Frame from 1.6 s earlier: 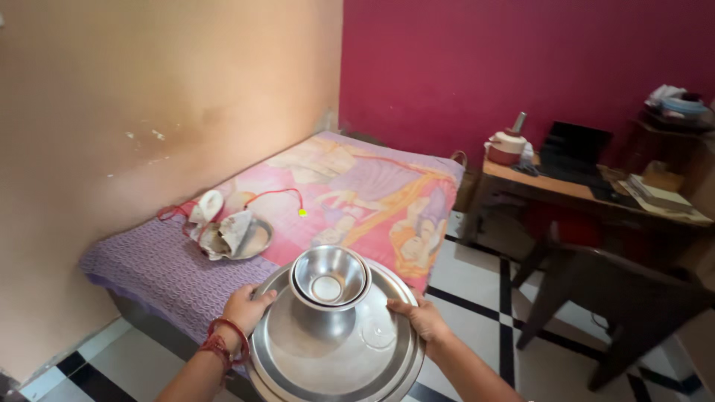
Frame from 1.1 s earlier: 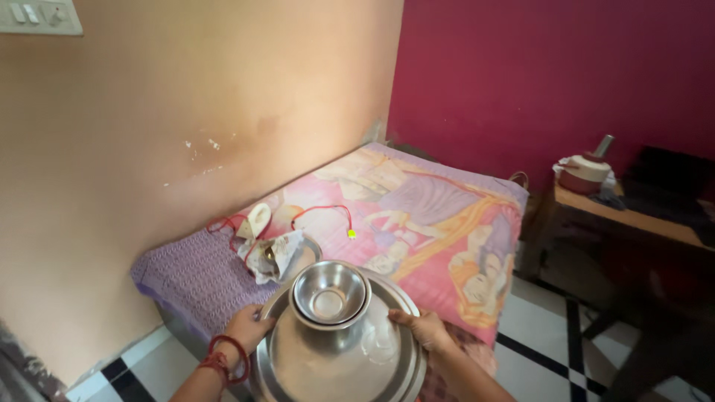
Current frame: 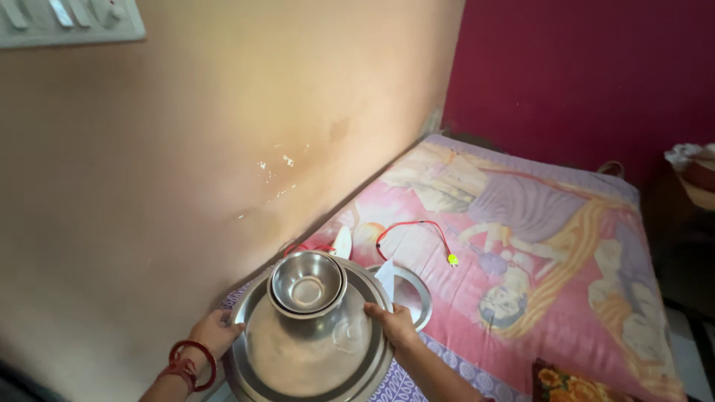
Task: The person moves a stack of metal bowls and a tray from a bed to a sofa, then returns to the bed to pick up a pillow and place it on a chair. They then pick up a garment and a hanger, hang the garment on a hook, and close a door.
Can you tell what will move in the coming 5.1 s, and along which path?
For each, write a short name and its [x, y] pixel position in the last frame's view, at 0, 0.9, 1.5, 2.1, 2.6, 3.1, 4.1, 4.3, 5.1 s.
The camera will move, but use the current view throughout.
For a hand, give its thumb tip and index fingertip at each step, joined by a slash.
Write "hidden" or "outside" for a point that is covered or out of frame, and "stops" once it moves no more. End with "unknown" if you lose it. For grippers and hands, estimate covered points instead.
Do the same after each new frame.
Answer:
stack of steel trays and bowls: [308, 324] [284, 299] [282, 307] [278, 310] [279, 291] [289, 266] [289, 266] [289, 266] hidden
cream and red iron with cord: [342, 243] [342, 243] [342, 243] [342, 243] [335, 241] [337, 252] [375, 217] [405, 227] [541, 330]
left hand: [244, 326]/[226, 311] [239, 326]/[231, 305] [236, 333]/[231, 314] [235, 330]/[232, 317] [262, 291]/[265, 274] [295, 276]/[298, 264] [339, 255]/[338, 250] [345, 256]/[345, 252] [494, 299]/[486, 316]
right hand: [368, 307]/[367, 309] [338, 317]/[342, 317] [323, 343]/[333, 349] [312, 351]/[321, 358] [337, 278]/[347, 275] [342, 267]/[355, 268] [396, 226]/[404, 227] [430, 236]/[437, 234] [562, 339]/[562, 333]

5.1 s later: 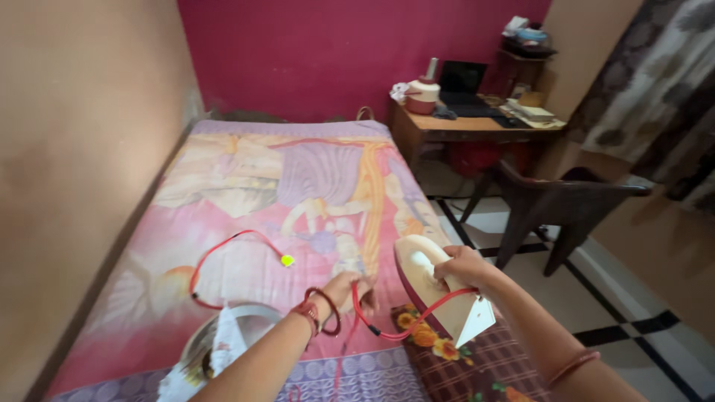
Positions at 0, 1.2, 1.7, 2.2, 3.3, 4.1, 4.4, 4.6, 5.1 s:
cream and red iron with cord: [438, 290] [610, 222] [671, 226] [620, 249] [625, 158] [559, 130] [560, 110] [551, 92] [517, 68]
left hand: [375, 275]/[375, 296] [500, 276]/[495, 269] [563, 274]/[551, 278] [601, 235]/[608, 226] [510, 189]/[509, 196] [480, 197]/[465, 201] [461, 162]/[458, 167] [462, 157]/[459, 158] [474, 153]/[472, 154]
right hand: [440, 277]/[435, 269] [608, 237]/[599, 217] [659, 211]/[654, 208] [627, 265]/[597, 245] [614, 180]/[595, 167] [551, 135]/[539, 127] [549, 111]/[540, 108] [545, 92]/[537, 92] [520, 68]/[518, 64]

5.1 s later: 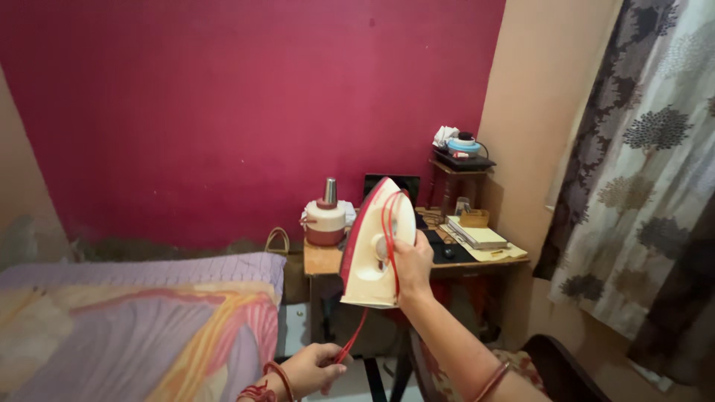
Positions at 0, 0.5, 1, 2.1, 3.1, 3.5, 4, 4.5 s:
cream and red iron with cord: [378, 246] [382, 231] [382, 231] [361, 247] [349, 202] [345, 188] [348, 169] [367, 183]
left hand: [343, 368]/[348, 363] [342, 336]/[345, 334] [351, 281]/[359, 282] [326, 208]/[326, 206] [342, 199]/[355, 207] [339, 200]/[350, 206] [347, 235]/[360, 247] [341, 260]/[346, 267]
right hand: [395, 237]/[394, 227] [396, 228]/[397, 223] [390, 225]/[391, 220] [375, 248]/[365, 238] [367, 199]/[360, 188] [362, 182]/[354, 172] [363, 169]/[362, 162] [378, 185]/[378, 174]

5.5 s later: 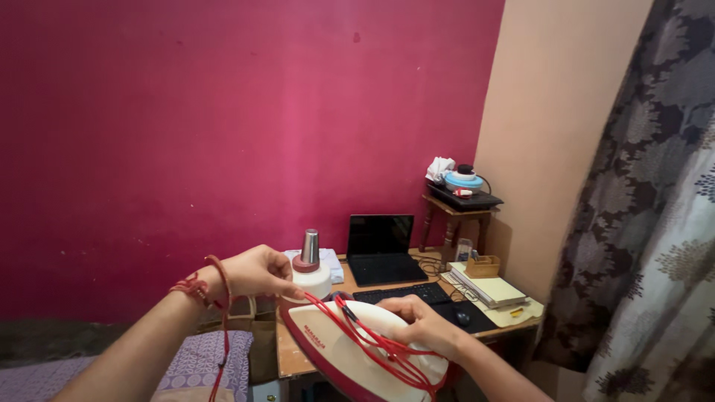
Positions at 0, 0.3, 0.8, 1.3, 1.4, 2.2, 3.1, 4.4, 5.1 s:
cream and red iron with cord: [360, 346] [359, 340] [347, 305] [340, 283] [340, 276] [385, 282] [359, 357] [385, 272] [446, 314]
left hand: [299, 295]/[284, 289] [303, 274]/[305, 277] [344, 274]/[353, 274] [343, 306]/[357, 310] [344, 313]/[359, 317] [346, 371]/[351, 364] [309, 313]/[301, 303] [373, 334]/[381, 332] [409, 326]/[440, 348]
right hand: [388, 336]/[368, 325] [397, 333]/[371, 315] [383, 302]/[364, 278] [376, 277]/[358, 256] [377, 272]/[359, 252] [396, 287]/[393, 270] [385, 342]/[368, 331] [415, 268]/[406, 252] [465, 308]/[456, 296]

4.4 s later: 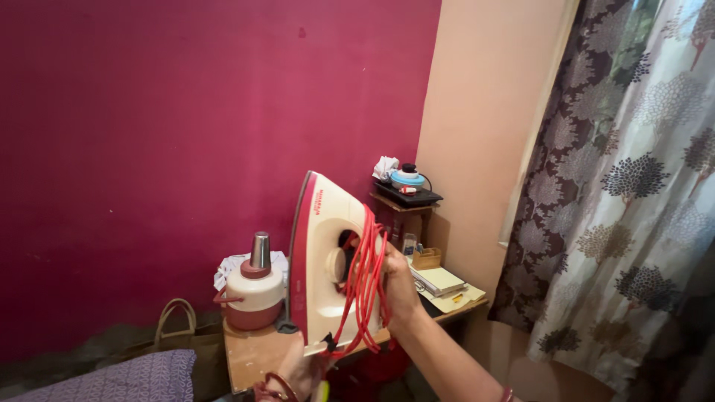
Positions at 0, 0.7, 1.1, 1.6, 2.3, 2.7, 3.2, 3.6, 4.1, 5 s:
cream and red iron with cord: [335, 266] [395, 299] [447, 327] [544, 380] outside outside outside [701, 395] [638, 369] [602, 352]
left hand: [324, 329]/[332, 326] [363, 315]/[390, 332] [453, 359]/[414, 335] [545, 376]/[521, 379] outside outside outside [699, 363]/[702, 385] [621, 334]/[615, 352] [586, 311]/[591, 321]
right hand: [368, 257]/[358, 242] [411, 291]/[403, 281] [458, 313]/[450, 309] [530, 330]/[521, 340] outside outside [697, 371]/[693, 386] [669, 348]/[665, 358] [621, 323]/[621, 338] [639, 273]/[624, 277]

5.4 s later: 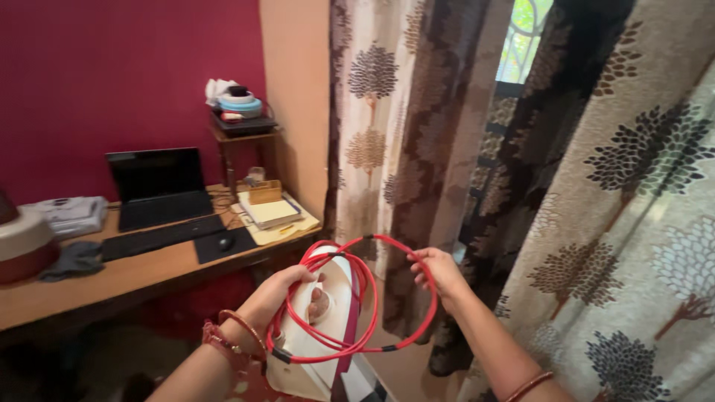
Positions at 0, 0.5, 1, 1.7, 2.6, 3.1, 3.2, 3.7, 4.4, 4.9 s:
cream and red iron with cord: [318, 324] outside outside outside hidden hidden hidden hidden hidden hidden
left hand: [313, 276]/[321, 283] [201, 343]/[232, 343] outside outside unknown
right hand: [416, 264]/[408, 256] [307, 353]/[304, 348] outside outside unknown

